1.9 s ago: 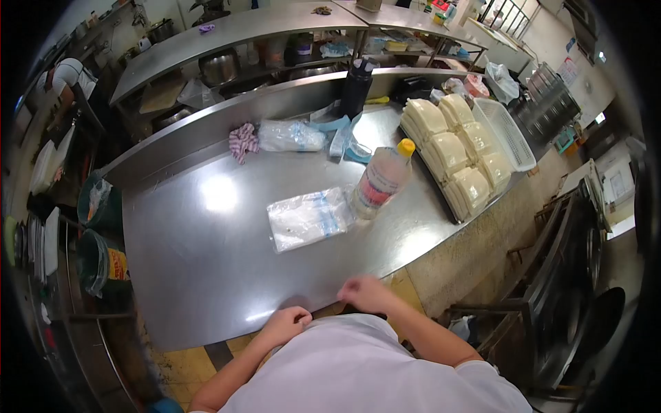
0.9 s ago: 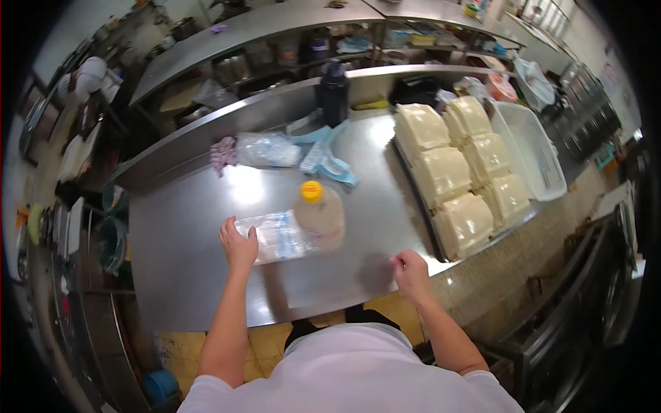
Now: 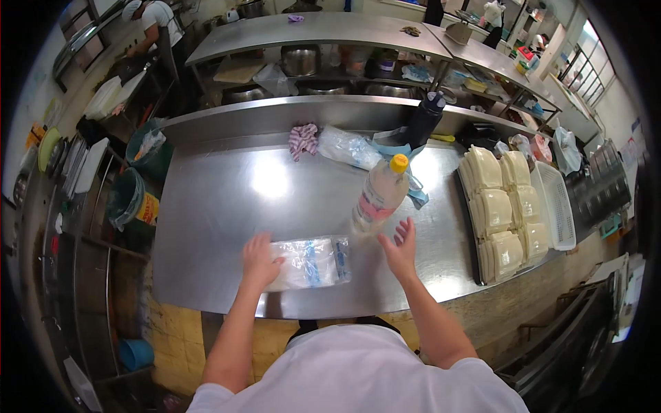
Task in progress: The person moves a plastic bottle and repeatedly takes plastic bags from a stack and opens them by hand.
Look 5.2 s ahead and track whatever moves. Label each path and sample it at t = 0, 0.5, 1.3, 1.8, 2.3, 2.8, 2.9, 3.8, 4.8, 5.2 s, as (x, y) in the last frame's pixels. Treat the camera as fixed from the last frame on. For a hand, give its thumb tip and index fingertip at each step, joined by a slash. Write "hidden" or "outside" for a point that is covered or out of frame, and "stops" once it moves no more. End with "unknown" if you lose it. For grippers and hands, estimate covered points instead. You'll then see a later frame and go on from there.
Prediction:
blue-printed pack of plastic bags: (307, 263) (328, 247) (340, 276) (331, 282) (335, 280) (356, 279) stops
thin clear plastic bag: hidden hidden hidden (376, 278) (410, 277) (432, 279) (427, 274) (374, 180) (394, 181) (394, 181)
thin clear plastic bag: hidden hidden hidden hidden hidden hidden hidden (351, 256) (365, 290) (399, 286)
left hand: (278, 254)/(270, 239) (317, 273)/(313, 268) (309, 284)/(306, 288) (333, 290)/(323, 265) (351, 292)/(342, 260) (430, 241)/(430, 247) (418, 238)/(420, 245) (357, 175)/(368, 183) (391, 227)/(383, 218) (388, 235)/(383, 236)
right hand: (380, 236)/(409, 217) (406, 265)/(409, 257) (373, 274)/(379, 278) (380, 271)/(380, 272) (438, 269)/(435, 269) (449, 237)/(444, 249) (451, 227)/(439, 241) (403, 173)/(400, 179) (393, 242)/(387, 247) (404, 236)/(400, 243)

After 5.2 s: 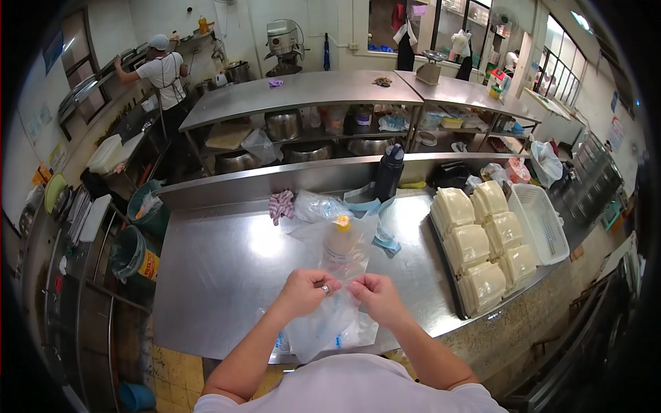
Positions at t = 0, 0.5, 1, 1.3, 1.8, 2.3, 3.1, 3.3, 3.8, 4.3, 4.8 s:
thin clear plastic bag: (323, 323) (332, 303) (338, 238) (341, 236) (341, 236) (341, 236) (341, 236) (341, 236) hidden hidden hidden
thin clear plastic bag: hidden hidden hidden hidden (355, 313) (364, 323) (350, 282) (346, 263) (342, 244) (334, 266) (330, 265)
left hand: (337, 285)/(335, 286) (335, 283)/(339, 292) (312, 244)/(318, 248) (302, 268)/(302, 270) (364, 309)/(363, 298) (376, 302)/(368, 308) (346, 263)/(346, 262) (332, 248)/(328, 265) (318, 255)/(324, 253) (302, 278)/(309, 281) (332, 315)/(330, 314)
right hand: (351, 285)/(350, 291) (373, 260)/(366, 275) (357, 237)/(353, 239) (376, 282)/(380, 286) (373, 313)/(371, 314) (383, 295)/(387, 300) (374, 244)/(369, 256) (379, 234)/(378, 252) (355, 246)/(352, 245) (358, 277)/(355, 281) (367, 307)/(369, 306)

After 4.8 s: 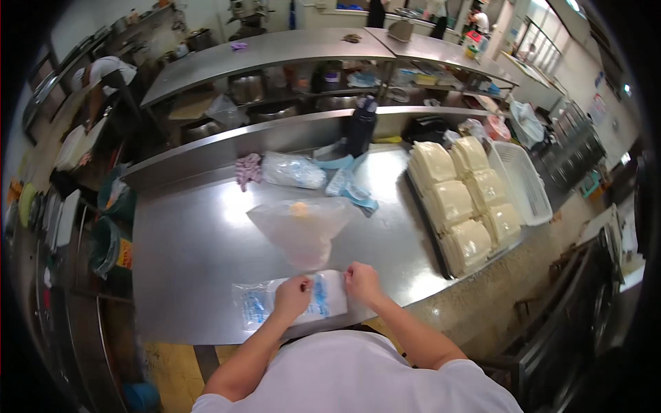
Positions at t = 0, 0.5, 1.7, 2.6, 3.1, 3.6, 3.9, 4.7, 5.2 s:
thin clear plastic bag: hidden hidden (327, 305) (297, 226) (297, 226) (297, 226) hidden hidden hidden
thin clear plastic bag: hidden hidden hidden hidden (339, 280) (322, 287) (277, 237) (298, 222) (298, 222)
thin clear plastic bag: hidden hidden hidden hidden hidden hidden hidden (336, 282) (342, 299)
left hand: (312, 285)/(309, 283) (314, 289)/(310, 290) (339, 288)/(335, 291) (289, 269)/(282, 266) (331, 297)/(322, 267) (313, 289)/(322, 287) (248, 218)/(258, 220) (318, 279)/(313, 275) (341, 282)/(332, 289)
right hand: (348, 273)/(350, 272) (396, 289)/(398, 283) (353, 261)/(361, 271) (334, 276)/(340, 285) (365, 268)/(364, 272) (352, 245)/(346, 257) (331, 187)/(326, 192) (349, 274)/(350, 278) (356, 270)/(357, 285)

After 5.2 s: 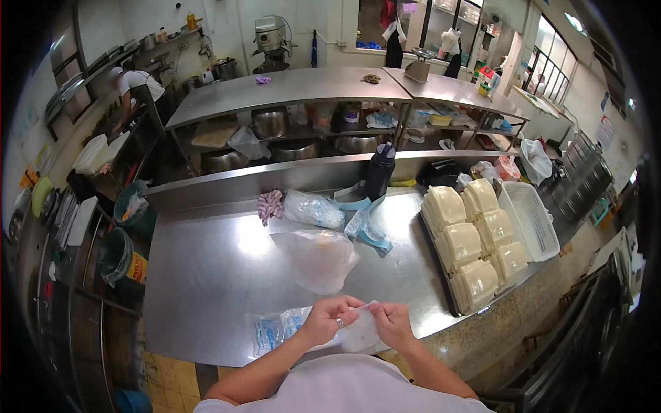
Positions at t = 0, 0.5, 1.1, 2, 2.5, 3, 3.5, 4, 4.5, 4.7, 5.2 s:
thin clear plastic bag: (356, 330) (308, 275) (323, 255) (323, 255) hidden hidden hidden hidden hidden hidden hidden
thin clear plastic bag: hidden hidden hidden (353, 322) (313, 269) (325, 254) (325, 254) (325, 254) hidden hidden hidden
thin clear plastic bag: hidden hidden hidden hidden hidden hidden (355, 308) (348, 311) (326, 247) stops
left hand: (357, 314)/(348, 321) (274, 245)/(274, 237) (299, 295)/(295, 291) (358, 313)/(361, 306) (296, 230)/(303, 237) (308, 293)/(303, 292) (339, 326)/(329, 298) (345, 305)/(348, 308) (299, 255)/(301, 265) (298, 271)/(301, 279) (319, 329)/(313, 311)
right hand: (371, 305)/(371, 319) (368, 225)/(362, 230) (352, 310)/(360, 313) (369, 299)/(368, 307) (355, 231)/(352, 235) (349, 311)/(355, 314) (382, 304)/(380, 307) (373, 282)/(365, 292) (345, 253)/(342, 256) (355, 273)/(357, 277) (383, 293)/(381, 296)

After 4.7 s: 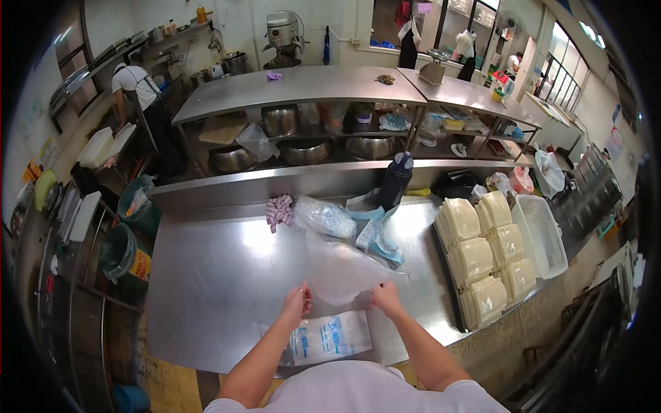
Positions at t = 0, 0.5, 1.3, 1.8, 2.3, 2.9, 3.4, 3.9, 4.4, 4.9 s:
thin clear plastic bag: hidden (371, 326) (352, 351) (344, 272) (344, 268) (344, 268) (344, 268) (344, 268) hidden hidden
thin clear plastic bag: hidden hidden hidden hidden (362, 330) (368, 348) (362, 336) (354, 329) (351, 294) (339, 268)
left hand: (307, 285)/(310, 293) (327, 345)/(321, 327) (317, 309)/(339, 304) (312, 278)/(315, 281) (328, 347)/(320, 327) (384, 332)/(380, 326) (372, 326)/(373, 322) (365, 320)/(371, 304) (307, 250)/(314, 262) (305, 282)/(307, 288)
right hand: (365, 288)/(367, 291) (394, 310)/(391, 313) (412, 294)/(403, 304) (362, 274)/(357, 277) (374, 324)/(372, 327) (391, 326)/(389, 327) (385, 312)/(385, 325) (378, 296)/(383, 307) (415, 241)/(400, 247) (368, 306)/(376, 316)

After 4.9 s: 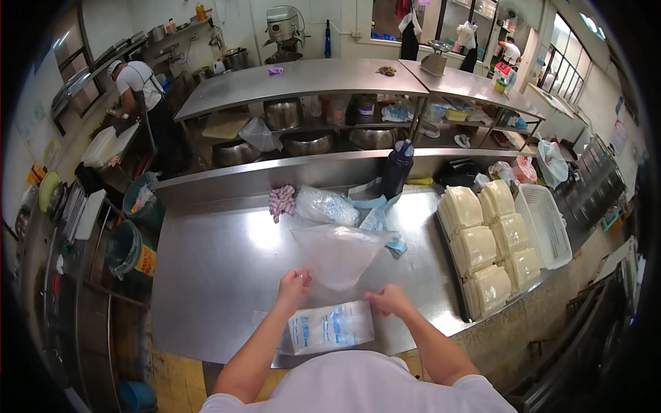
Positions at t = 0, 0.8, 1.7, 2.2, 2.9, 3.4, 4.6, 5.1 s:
thin clear plastic bag: hidden (369, 339) (340, 256) (339, 253) (339, 253) hidden hidden hidden
thin clear plastic bag: hidden hidden hidden (361, 320) (367, 346) (348, 270) (346, 259) (346, 259)
left hand: (307, 270)/(310, 276) (382, 327)/(381, 305) (314, 252)/(319, 259) (334, 325)/(322, 308) (381, 318)/(384, 305) (295, 226)/(308, 242) (362, 333)/(352, 301) (349, 311)/(345, 322)
right hand: (370, 295)/(378, 304) (386, 310)/(379, 312) (359, 254)/(353, 256) (367, 313)/(368, 318) (393, 301)/(393, 314) (408, 229)/(401, 237) (390, 309)/(388, 314) (397, 281)/(388, 288)

